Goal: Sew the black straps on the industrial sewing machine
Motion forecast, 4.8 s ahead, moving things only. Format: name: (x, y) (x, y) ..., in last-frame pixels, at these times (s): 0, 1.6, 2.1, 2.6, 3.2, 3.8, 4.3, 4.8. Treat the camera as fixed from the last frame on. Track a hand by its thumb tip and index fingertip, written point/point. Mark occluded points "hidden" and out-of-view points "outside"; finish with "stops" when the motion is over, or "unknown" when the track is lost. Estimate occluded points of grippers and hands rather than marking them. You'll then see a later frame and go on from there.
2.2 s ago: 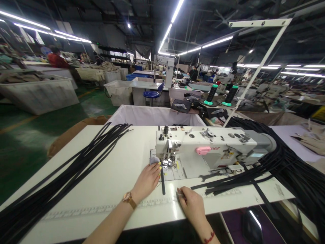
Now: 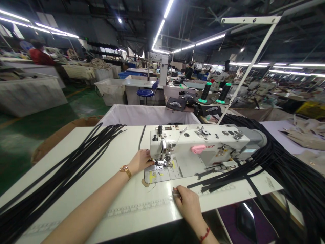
black strap: (142, 138) (160, 213) (165, 202) (165, 201) (168, 197) (171, 200) (174, 195) (176, 196)
small thread snips: (176, 193) (168, 186) (178, 225) (183, 241) (181, 214) (186, 206) (187, 194) (192, 197)
left hand: (155, 161)/(153, 160) outside outside (155, 179)/(158, 170) (162, 187)/(166, 184) (174, 202)/(170, 201) (172, 187)/(169, 192) (170, 186)/(170, 193)
right hand: (177, 191)/(178, 197) (163, 187)/(163, 181) (171, 228)/(165, 231) (175, 243)/(166, 232) (173, 213)/(170, 219) (178, 205)/(177, 214) (179, 197)/(177, 201) (183, 201)/(178, 202)

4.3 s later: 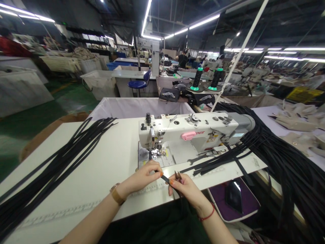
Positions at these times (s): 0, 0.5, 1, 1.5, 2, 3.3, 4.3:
black strap: (166, 179) (167, 180) (168, 181) (180, 175) (176, 167) (189, 182) (183, 182)
small thread snips: (178, 177) (182, 179) (189, 185) (225, 182) (222, 169) (227, 182) (235, 191)
left hand: (163, 172)/(161, 177) (161, 171)/(162, 177) (158, 173)/(159, 173) (151, 165)/(150, 167) (153, 165)/(151, 164) (170, 178)/(167, 183) (153, 172)/(153, 174)
right hand: (170, 180)/(168, 184) (173, 183)/(169, 185) (180, 191)/(175, 192) (215, 186)/(210, 186) (212, 172)/(210, 174) (214, 186)/(212, 188) (222, 194)/(218, 196)

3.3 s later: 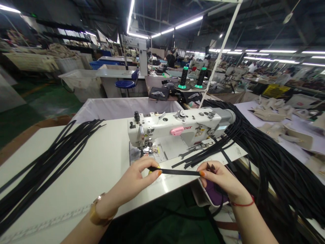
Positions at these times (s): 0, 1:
small thread snips: (211, 168) (217, 175)
left hand: (160, 170)/(157, 175) (145, 167)/(145, 170)
right hand: (200, 173)/(199, 175) (206, 178)/(204, 181)

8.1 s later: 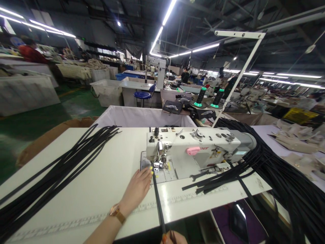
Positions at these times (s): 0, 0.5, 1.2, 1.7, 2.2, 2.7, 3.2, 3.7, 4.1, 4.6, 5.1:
black strap: (158, 203) (158, 203) (154, 191) (153, 175) hidden hidden hidden hidden hidden hidden hidden
black strap: hidden hidden hidden hidden hidden hidden hidden hidden hidden (201, 191) (155, 187)
small thread snips: hidden hidden (170, 211) (169, 195) (169, 196) (168, 196) (168, 195) (168, 196) (199, 190) (182, 192) (162, 193)
left hand: (150, 181)/(154, 174) (150, 181)/(154, 174) (150, 181)/(155, 173) (149, 180)/(154, 174) (149, 180)/(154, 173) (149, 179)/(154, 172) (149, 179)/(153, 171) (150, 180)/(153, 172) (150, 183)/(151, 174) (150, 183)/(152, 174) (144, 176)/(149, 171)

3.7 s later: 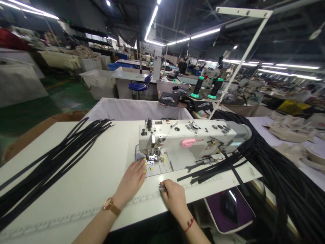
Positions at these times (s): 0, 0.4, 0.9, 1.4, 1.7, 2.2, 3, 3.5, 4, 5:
black strap: hidden hidden hidden hidden hidden hidden hidden hidden (128, 132) (122, 135)
black strap: hidden hidden (196, 181) (150, 179) (149, 175) (149, 174) (149, 175) (150, 175) (149, 169) (154, 197)
small thread snips: (162, 187) (194, 181) (176, 183) (156, 185) (155, 178) (153, 176) (154, 178) (157, 185) (148, 187) (140, 164)
left hand: (145, 172)/(148, 165) (145, 175)/(146, 166) (145, 175)/(147, 167) (139, 169)/(144, 164) (143, 172)/(148, 166) (144, 172)/(149, 164) (144, 172)/(149, 164) (140, 154)/(144, 152) (137, 152)/(136, 153) (135, 158)/(134, 161)
right hand: (165, 187)/(163, 189) (198, 186)/(192, 178) (206, 191)/(198, 187) (151, 185)/(150, 176) (150, 180)/(146, 178) (150, 178)/(146, 181) (150, 180)/(146, 178) (153, 186)/(148, 178) (149, 177)/(145, 185) (139, 157)/(140, 160)

